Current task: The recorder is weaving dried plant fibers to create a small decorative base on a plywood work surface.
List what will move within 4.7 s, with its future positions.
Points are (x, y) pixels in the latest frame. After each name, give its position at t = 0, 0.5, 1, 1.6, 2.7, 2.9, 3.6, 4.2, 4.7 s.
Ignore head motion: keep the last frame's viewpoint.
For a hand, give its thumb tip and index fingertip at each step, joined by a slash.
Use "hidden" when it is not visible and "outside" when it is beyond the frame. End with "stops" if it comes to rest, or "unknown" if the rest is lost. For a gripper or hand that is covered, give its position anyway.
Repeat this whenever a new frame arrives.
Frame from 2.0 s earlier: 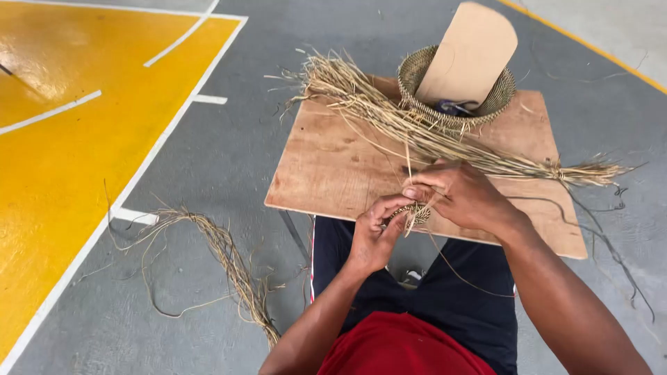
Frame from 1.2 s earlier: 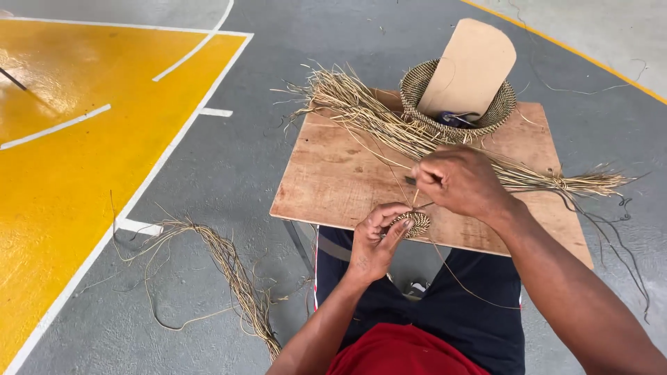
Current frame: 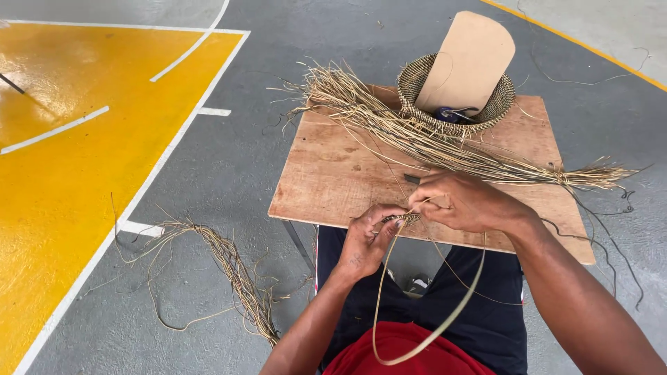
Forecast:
small round woven base: (403, 218) (405, 218) (406, 224) (413, 220) (414, 223) (413, 226) (404, 215) (423, 239) (425, 235)
long pale weaving fiber strand: (377, 312) (383, 261) (483, 154) (436, 174) (441, 241) (438, 206) (412, 177) (432, 272) (469, 205)
left hand: (400, 223)/(406, 211) (400, 221)/(402, 211) (397, 227)/(400, 214) (405, 220)/(408, 204) (410, 228)/(414, 215) (409, 230)/(414, 218) (396, 219)/(398, 206) (417, 251)/(419, 243) (413, 251)/(419, 242)
right hand: (417, 213)/(412, 208) (439, 177)/(433, 174) (561, 95)/(552, 105) (430, 212)/(433, 200) (424, 202)/(431, 196) (445, 191)/(455, 189) (461, 211)/(465, 203) (448, 225)/(444, 217) (452, 227)/(448, 209)

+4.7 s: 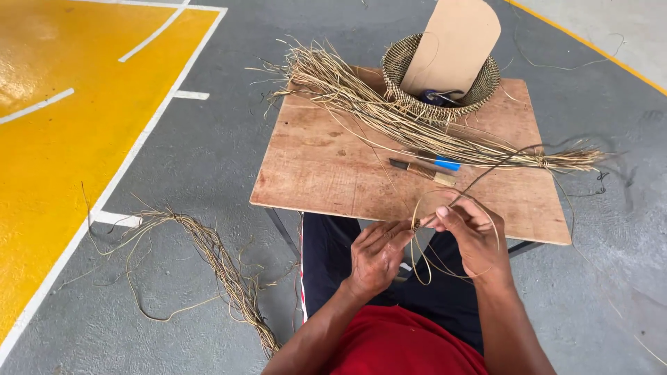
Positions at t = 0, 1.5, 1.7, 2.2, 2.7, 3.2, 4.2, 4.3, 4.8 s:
small round woven base: (415, 223) (410, 228) (399, 221) (394, 196) (408, 185) (406, 176) (411, 187) (414, 188) (415, 183)
long pale weaving fiber strand: (459, 193) (455, 204) (410, 197) (406, 162) (399, 148) (402, 144) (467, 152) (466, 151) (403, 170)
left hand: (403, 239)/(409, 230) (402, 237)/(407, 229) (394, 229)/(396, 211) (393, 205)/(394, 193) (405, 187)/(404, 185) (399, 184)/(401, 171) (412, 194)/(412, 182) stops
right hand: (442, 215)/(438, 197) (443, 208)/(430, 207) (449, 210)/(440, 212) (425, 189)/(418, 175) (443, 171)/(436, 161) (429, 176)/(429, 161) (413, 153)/(441, 171) (420, 151)/(440, 169) (411, 162)/(407, 160)

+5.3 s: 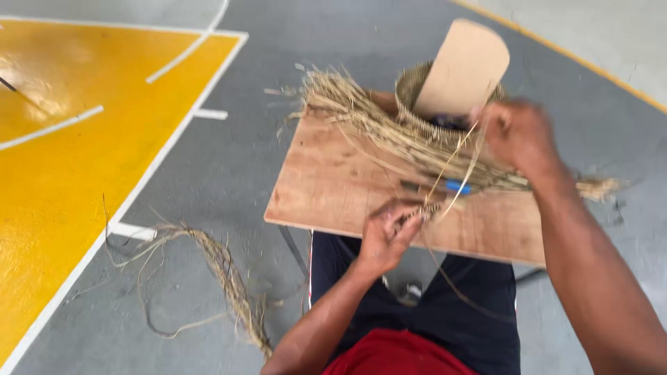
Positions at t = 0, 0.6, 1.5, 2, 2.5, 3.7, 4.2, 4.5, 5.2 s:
small round woven base: (425, 211) (422, 209) (416, 213) (421, 213) (417, 216) (407, 217) (410, 217) (414, 223) (417, 230)
long pale weaving fiber strand: (453, 156) (422, 286) (415, 325) (409, 277) (483, 143) (432, 166) (452, 192) (441, 247) (443, 184)
left hand: (420, 218)/(422, 211) (422, 216)/(423, 205) (418, 220)/(420, 208) (417, 220)/(420, 211) (412, 217)/(412, 203) (413, 216)/(412, 202) (411, 222)/(412, 207) (416, 230)/(416, 215) (414, 235)/(415, 218)
right hand: (474, 128)/(477, 135) (442, 158)/(463, 171) (429, 207)/(426, 200) (437, 188)/(430, 183) (646, 128)/(633, 145) (417, 213)/(420, 203) (433, 214)/(435, 202) (420, 200)/(433, 206) (467, 134)/(485, 155)

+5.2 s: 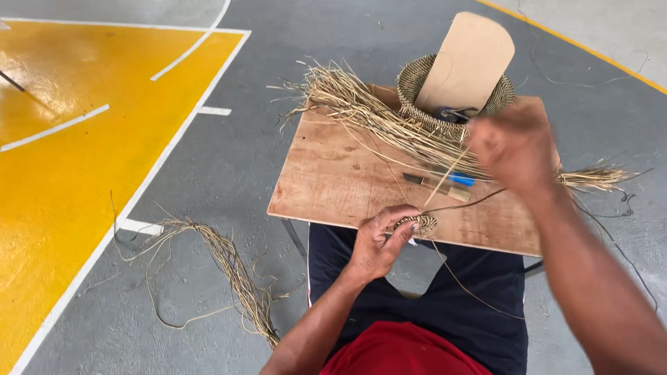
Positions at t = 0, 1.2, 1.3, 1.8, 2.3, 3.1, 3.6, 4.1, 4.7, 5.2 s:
small round woven base: (419, 224) (410, 214) (414, 215) (413, 212) (408, 205) (411, 211) (411, 210) (408, 214) (406, 217) (405, 222)
long pale weaving fiber strand: (446, 177) (385, 304) (420, 227) (423, 193) (445, 145) (444, 153) (444, 152) (446, 160) (429, 180) (432, 186)
left hand: (416, 229)/(418, 212) (409, 221)/(417, 209) (411, 221)/(416, 210) (406, 214)/(408, 203) (400, 201)/(400, 190) (404, 207)/(406, 195) (406, 207)/(408, 195) (406, 207)/(408, 196) (401, 211)/(402, 200) (406, 220)/(397, 220)
right hand: (470, 126)/(488, 146) (431, 211)/(438, 206) (441, 200)/(442, 194) (437, 178)/(450, 187) (627, 137)/(611, 130) (425, 203)/(427, 194) (421, 203)/(425, 195) (416, 204)/(421, 200) (432, 204)/(429, 189) (430, 208)/(421, 196)

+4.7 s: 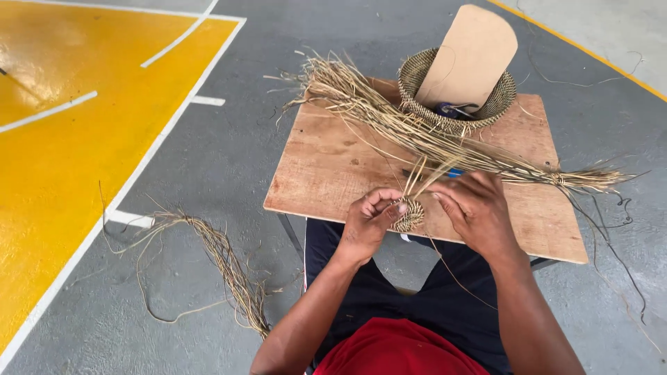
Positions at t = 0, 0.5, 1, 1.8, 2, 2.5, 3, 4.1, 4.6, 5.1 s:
small round woven base: (407, 214) (407, 219) (414, 213) (416, 219) (421, 217) (420, 217) (428, 222) (403, 217) (408, 215) (406, 209)
long pale weaving fiber strand: (432, 177) (436, 183) (463, 210) (449, 215) (421, 207) (426, 177) (460, 168) (414, 209) (423, 183) (502, 124)
left hand: (403, 208)/(404, 197) (408, 217)/(399, 216) (414, 219)/(415, 210) (417, 224)/(418, 218) (420, 222)/(420, 215) (422, 225)/(424, 218) (425, 228)/(427, 222) (407, 222)/(408, 211) (411, 221)/(411, 210) (407, 210)/(400, 201)
right hand: (434, 202)/(432, 186) (432, 205)/(424, 193) (437, 210)/(436, 196) (429, 195)/(436, 187) (428, 193)/(453, 202) (421, 191)/(437, 194) (499, 100)/(520, 131) (464, 163)/(458, 161) (432, 183)/(443, 191) (664, 119)/(654, 123)

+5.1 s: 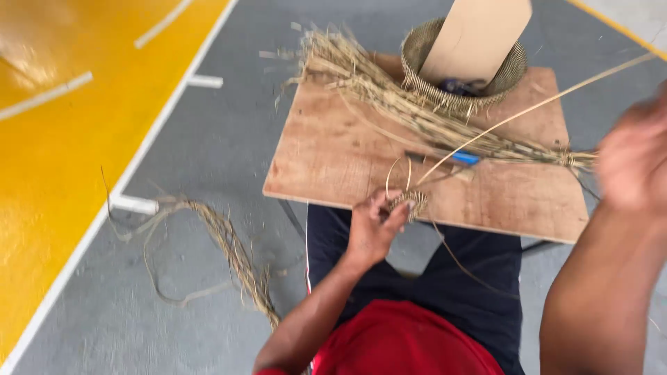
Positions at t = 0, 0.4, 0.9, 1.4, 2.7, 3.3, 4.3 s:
long pale weaving fiber strand: (511, 118) (458, 158) (472, 166) (450, 167) (422, 177) (422, 167) (431, 236)
left hand: (411, 205)/(404, 196) (410, 210)/(409, 201) (413, 213)/(410, 202) (410, 213)/(409, 202) (408, 218)/(412, 208) (408, 216)/(413, 207) (405, 214)/(407, 202)
right hand: outside (432, 201)/(432, 189) (430, 204)/(433, 196) (426, 212)/(426, 200) (429, 186)/(432, 184) (416, 186)/(412, 174) (443, 195)/(444, 187)

